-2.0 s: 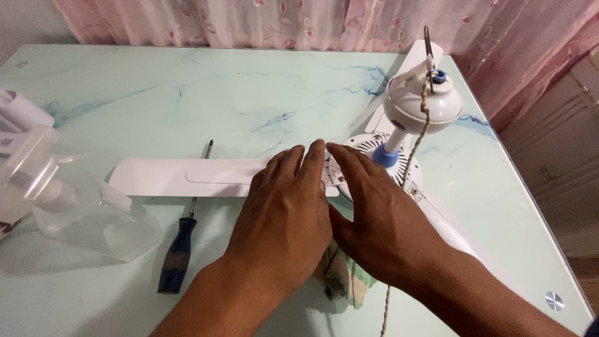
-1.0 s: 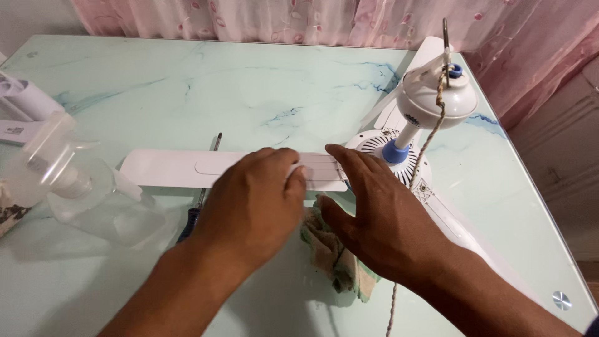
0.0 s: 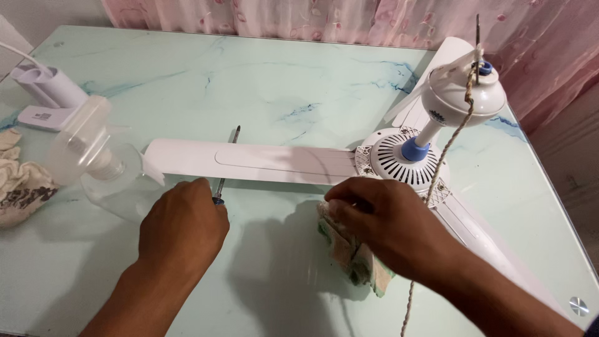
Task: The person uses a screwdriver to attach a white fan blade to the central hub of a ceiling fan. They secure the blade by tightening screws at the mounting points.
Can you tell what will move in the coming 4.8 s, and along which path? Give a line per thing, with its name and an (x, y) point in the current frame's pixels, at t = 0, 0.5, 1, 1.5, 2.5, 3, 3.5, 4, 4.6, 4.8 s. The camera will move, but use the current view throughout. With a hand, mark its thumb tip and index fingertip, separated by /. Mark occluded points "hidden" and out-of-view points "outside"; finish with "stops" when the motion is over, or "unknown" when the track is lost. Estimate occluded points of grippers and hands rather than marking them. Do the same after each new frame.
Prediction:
blue-handled screwdriver: (217, 200) (213, 207) (221, 236) (226, 256) (302, 167) (340, 162) (368, 115) (550, 94) hidden hidden
left hand: (212, 209)/(201, 216) (219, 232)/(203, 229) (227, 255)/(209, 258) (223, 273)/(206, 284) (222, 135)/(236, 139) (273, 98)/(284, 120) (268, 22)/(273, 59) outside/(366, 34) (568, 83)/(507, 100) (578, 97)/(517, 96)
right hand: (330, 205)/(327, 203) (342, 198)/(337, 202) (336, 205)/(329, 202) (318, 202)/(312, 189) (361, 196)/(358, 189) (389, 168)/(372, 164) (466, 151)/(451, 168) (457, 176)/(438, 180) (429, 224)/(437, 194) (424, 227)/(435, 195)

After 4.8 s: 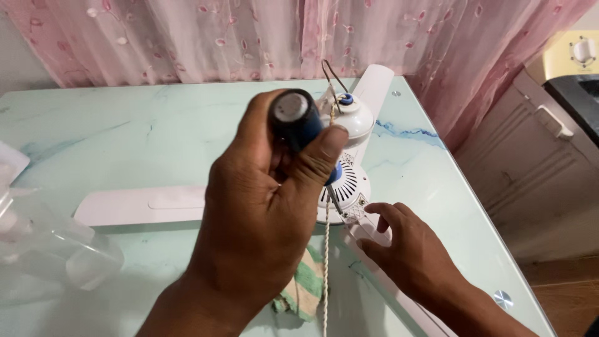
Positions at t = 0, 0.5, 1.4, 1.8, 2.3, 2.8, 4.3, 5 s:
blue-handled screwdriver: (312, 140) (322, 131) (311, 163) (321, 156) (319, 153) (335, 151) (350, 122) (341, 131)
white three-blade ceiling fan: (339, 183) (339, 183) (353, 191) (358, 187) (359, 192) (363, 209) (353, 197) (356, 197)
left hand: (343, 134)/(330, 131) (353, 139)/(343, 130) (324, 180)/(330, 153) (327, 174)/(335, 146) (321, 164)/(328, 147) (344, 163)/(345, 141) (381, 128)/(363, 124) (359, 135)/(352, 132)
right hand: (356, 242)/(367, 209) (361, 237)/(372, 212) (366, 232)/(391, 210) (359, 239)/(386, 222) (368, 242)/(393, 228) (362, 234)/(388, 227) (363, 235)/(383, 232) (366, 221)/(374, 224)

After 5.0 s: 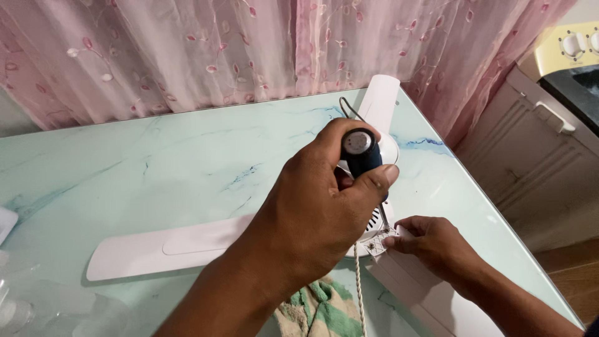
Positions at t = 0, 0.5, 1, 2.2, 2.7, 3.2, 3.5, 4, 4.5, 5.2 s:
blue-handled screwdriver: (368, 165) (384, 160) (391, 165) (386, 154) (388, 160) (381, 154) (398, 156) (392, 153) (390, 149) (398, 156)
left hand: (391, 170)/(378, 164) (408, 168)/(395, 166) (436, 178)/(400, 165) (413, 164)/(410, 137) (418, 174)/(387, 149) (391, 173)/(401, 137) (422, 164)/(417, 152) (436, 162)/(413, 148) (437, 155)/(408, 152) (429, 167)/(410, 144)
right hand: (385, 238)/(392, 239) (388, 234)/(395, 233) (387, 231)/(392, 239) (387, 234)/(392, 239) (387, 235)/(391, 242) (387, 234)/(394, 237) (389, 234)/(393, 238) (398, 230)/(393, 228) (379, 231)/(385, 220) (415, 221)/(403, 219)

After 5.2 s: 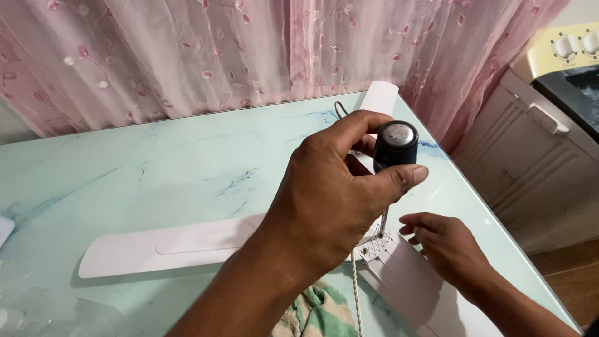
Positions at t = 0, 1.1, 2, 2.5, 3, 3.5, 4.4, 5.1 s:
blue-handled screwdriver: (393, 160) (382, 170) (389, 172) (389, 168) (386, 175) (385, 172) (360, 171) (356, 177)
white three-blade ceiling fan: (373, 230) (366, 229) (372, 236) (363, 228) (371, 240) (362, 229) (351, 217) (351, 219)
left hand: (423, 170)/(404, 148) (417, 177)/(382, 159) (427, 179)/(381, 166) (394, 182)/(407, 144) (435, 177)/(385, 160) (397, 183)/(410, 161) (373, 178)/(377, 140) (385, 166)/(377, 130)
right hand: (413, 226)/(401, 224) (402, 234)/(396, 232) (396, 235)/(391, 227) (398, 234)/(397, 228) (395, 236)/(390, 229) (394, 236)/(392, 228) (399, 239)/(395, 226) (399, 237)/(395, 229)

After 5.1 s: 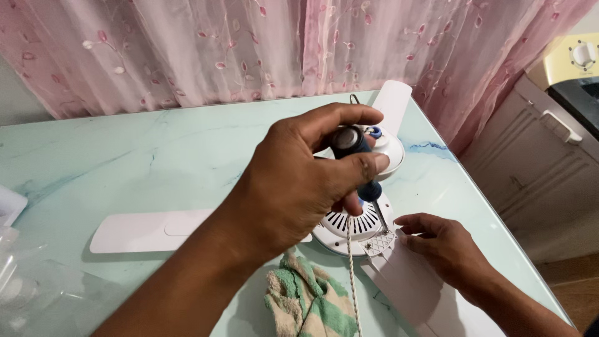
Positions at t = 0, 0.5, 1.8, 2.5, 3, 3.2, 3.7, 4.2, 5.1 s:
blue-handled screwdriver: (361, 168) (366, 173) (370, 169) (363, 174) (370, 170) (363, 175) (375, 164) stops
left hand: (391, 157)/(385, 124) (390, 158)/(364, 150) (379, 162)/(388, 129) (389, 158)/(380, 126) (397, 164)/(372, 152) (403, 158)/(373, 146) (393, 164)/(394, 139) (399, 171)/(397, 135) (414, 172)/(394, 165)

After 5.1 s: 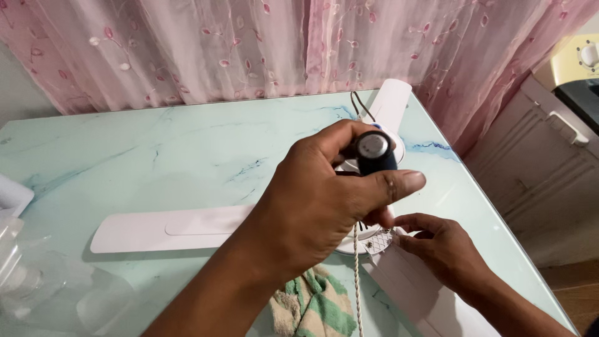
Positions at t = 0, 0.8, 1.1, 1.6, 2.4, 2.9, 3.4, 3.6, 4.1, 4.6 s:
blue-handled screwdriver: (378, 168) (370, 171) (369, 169) (375, 168) (390, 154) (388, 165) (388, 158) (389, 161) (379, 160) (375, 166)
left hand: (419, 173)/(398, 166) (421, 170)/(389, 160) (417, 169)/(390, 177) (402, 176)/(394, 173) (405, 167)/(415, 119) (432, 167)/(392, 151) (400, 170)/(397, 154) (411, 168)/(388, 155) (407, 165)/(406, 146) (401, 177)/(376, 157)

